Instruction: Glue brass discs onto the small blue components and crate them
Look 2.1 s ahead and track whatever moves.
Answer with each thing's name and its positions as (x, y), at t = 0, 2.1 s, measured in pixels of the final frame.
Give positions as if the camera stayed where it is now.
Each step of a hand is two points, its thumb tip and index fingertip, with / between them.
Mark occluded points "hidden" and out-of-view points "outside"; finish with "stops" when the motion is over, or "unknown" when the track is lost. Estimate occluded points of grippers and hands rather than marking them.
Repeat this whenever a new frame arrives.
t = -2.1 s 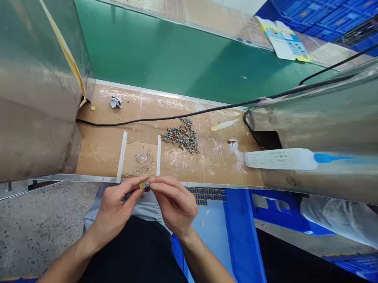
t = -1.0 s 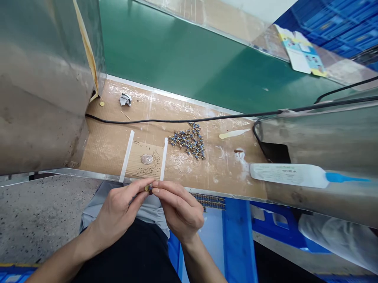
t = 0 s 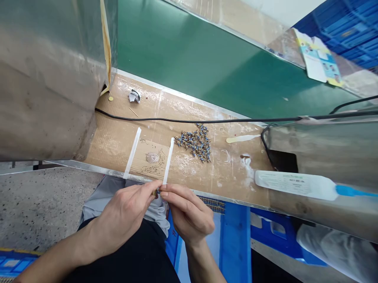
small blue component: (158, 193) (166, 206)
brass disc: (155, 193) (164, 196)
left hand: (151, 196)/(167, 184) (159, 196)/(166, 199)
right hand: (167, 195)/(160, 195) (168, 214)/(171, 216)

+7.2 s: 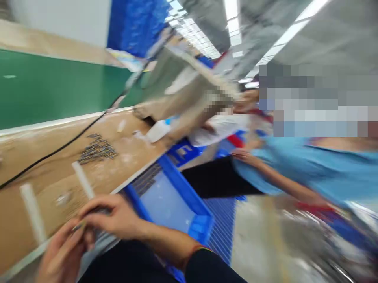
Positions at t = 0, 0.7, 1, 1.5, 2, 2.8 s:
small blue component: hidden (85, 221) (106, 213) (163, 180) (157, 180) (163, 177)
left hand: (93, 232)/(91, 229) (90, 220)/(93, 225) (107, 215)/(108, 219) (113, 221)/(112, 220) (119, 224)/(116, 224) (115, 221)/(115, 224)
right hand: (76, 231)/(78, 223) (90, 218)/(84, 216) (107, 216)/(104, 211) (160, 175)/(161, 175) (155, 178)/(157, 177) (161, 173)/(162, 175)

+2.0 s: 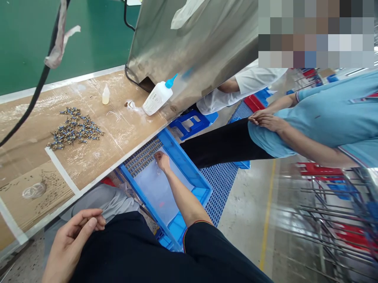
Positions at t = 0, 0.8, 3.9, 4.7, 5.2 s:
right hand: (152, 155)/(155, 154) (158, 150)/(160, 152) (59, 169)/(72, 163) (78, 172)/(74, 175) (49, 195)/(41, 198)

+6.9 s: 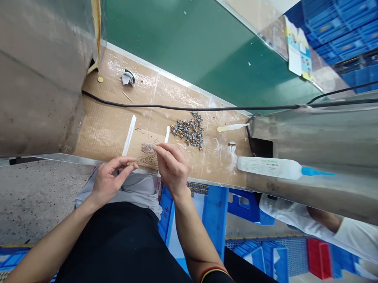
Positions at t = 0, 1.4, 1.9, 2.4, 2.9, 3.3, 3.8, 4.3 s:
brass disc: (131, 164) (131, 164) (131, 164) (132, 163) (137, 170) (137, 172) (138, 174) (138, 176)
small blue component: (152, 147) (157, 147) (156, 147) (161, 150) (142, 171) (141, 172) (142, 174) (142, 176)
left hand: (133, 165)/(135, 161) (133, 165)/(135, 161) (132, 166)/(136, 161) (134, 166)/(136, 159) (138, 174)/(145, 163) (138, 175)/(145, 163) (138, 176)/(146, 164) (138, 179)/(148, 164)
right hand: (159, 152)/(150, 148) (162, 149)/(156, 146) (162, 150)/(156, 147) (166, 152)/(161, 149) (148, 171)/(145, 169) (147, 172)/(143, 171) (148, 174)/(143, 173) (149, 181)/(143, 178)

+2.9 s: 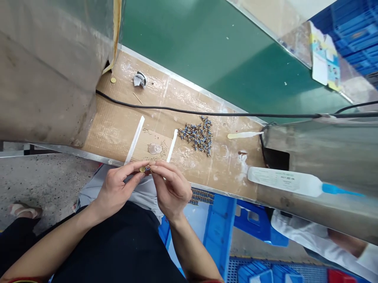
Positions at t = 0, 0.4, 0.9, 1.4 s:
right hand: (153, 170)/(150, 168) (152, 172)/(149, 170) (153, 174)/(148, 171) (154, 180)/(148, 176)

